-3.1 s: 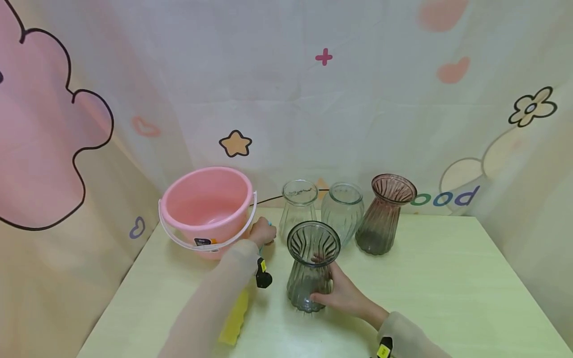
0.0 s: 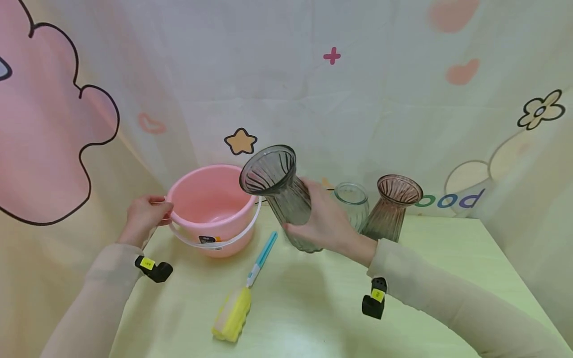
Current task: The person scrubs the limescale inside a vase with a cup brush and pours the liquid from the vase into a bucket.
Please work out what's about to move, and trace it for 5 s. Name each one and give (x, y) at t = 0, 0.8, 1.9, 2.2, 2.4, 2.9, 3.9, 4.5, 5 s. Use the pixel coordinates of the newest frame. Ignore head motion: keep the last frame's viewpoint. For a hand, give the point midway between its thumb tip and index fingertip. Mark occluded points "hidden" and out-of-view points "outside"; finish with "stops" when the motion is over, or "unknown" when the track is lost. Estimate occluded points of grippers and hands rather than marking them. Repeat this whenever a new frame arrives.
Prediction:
smoky gray ribbed glass vase: (287, 201) (271, 165) (266, 163) (261, 163) (255, 167) (271, 204) (332, 265) (379, 267) (404, 259)
left hand: (179, 200) (180, 201) (180, 202) (178, 192) (206, 179) (266, 206) (329, 261) (368, 260) (390, 254)
right hand: (293, 200) (268, 169) (264, 165) (266, 165) (266, 171) (275, 201) (330, 257) (373, 257) (398, 250)

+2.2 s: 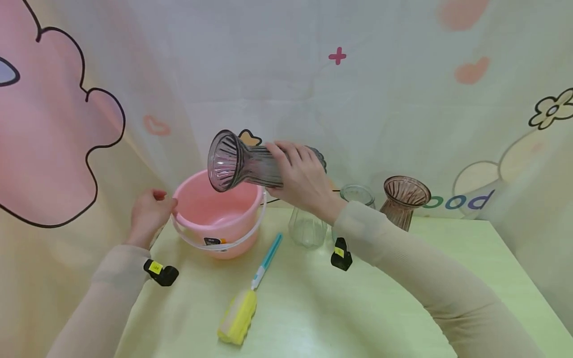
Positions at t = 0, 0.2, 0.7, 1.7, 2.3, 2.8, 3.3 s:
smoky gray ribbed glass vase: (266, 165) (260, 169) (276, 206) (338, 268) (385, 270) (411, 262) (432, 254)
left hand: (183, 194) (211, 181) (271, 209) (335, 263) (374, 263) (397, 256) (416, 249)
right hand: (271, 167) (271, 173) (280, 203) (336, 260) (380, 260) (405, 253) (424, 247)

